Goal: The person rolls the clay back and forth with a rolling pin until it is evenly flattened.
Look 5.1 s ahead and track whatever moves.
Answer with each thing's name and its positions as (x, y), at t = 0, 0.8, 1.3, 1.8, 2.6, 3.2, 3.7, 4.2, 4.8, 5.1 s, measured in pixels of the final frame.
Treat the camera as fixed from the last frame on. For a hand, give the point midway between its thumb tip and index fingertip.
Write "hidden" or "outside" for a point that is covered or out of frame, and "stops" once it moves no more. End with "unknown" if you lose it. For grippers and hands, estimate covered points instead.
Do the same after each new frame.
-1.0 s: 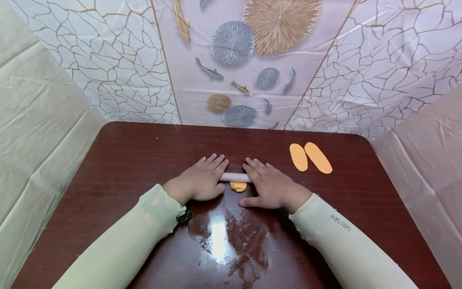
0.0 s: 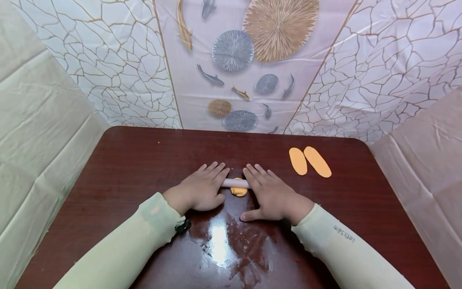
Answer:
pale pink rolling pin: (235, 183) (235, 189) (235, 194) (235, 200) (236, 203) (236, 203) (236, 200) (236, 197) (236, 191) (236, 187)
left hand: (232, 180) (231, 191) unknown
right hand: (246, 191) (246, 204) (246, 215) (248, 227) (250, 222) (254, 217) (249, 222) unknown

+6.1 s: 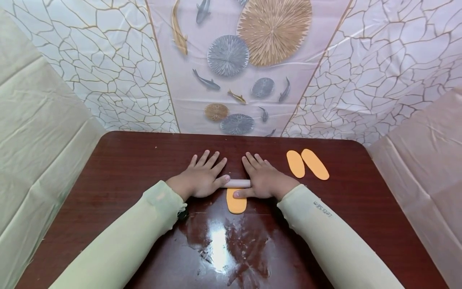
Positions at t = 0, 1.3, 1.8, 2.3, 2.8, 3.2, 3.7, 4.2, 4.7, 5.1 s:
pale pink rolling pin: (235, 184) (234, 193) (233, 203) (233, 213) (233, 220) (233, 216) (232, 207) (233, 200) (233, 194) (232, 190)
left hand: (233, 167) (234, 185) (232, 203) unknown

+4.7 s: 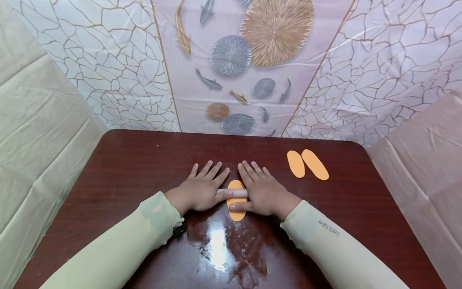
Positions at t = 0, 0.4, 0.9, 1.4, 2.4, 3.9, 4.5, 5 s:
pale pink rolling pin: (234, 193) (233, 189) (229, 183) (232, 181) (234, 179) (233, 170) stops
left hand: (236, 179) (233, 170) (230, 159) (231, 158) (230, 180) (229, 169) stops

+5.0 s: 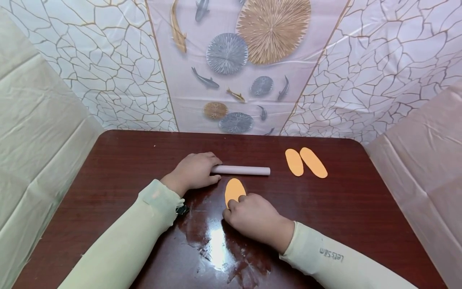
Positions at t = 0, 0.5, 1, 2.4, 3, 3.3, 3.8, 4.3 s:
orange clay piece: (235, 195) (235, 194) (236, 197) (299, 143) (321, 140) (305, 137) (285, 138) (282, 146)
right hand: (241, 213) (240, 211) (243, 215) (312, 137) (332, 137) (317, 132) (296, 132) (292, 141)

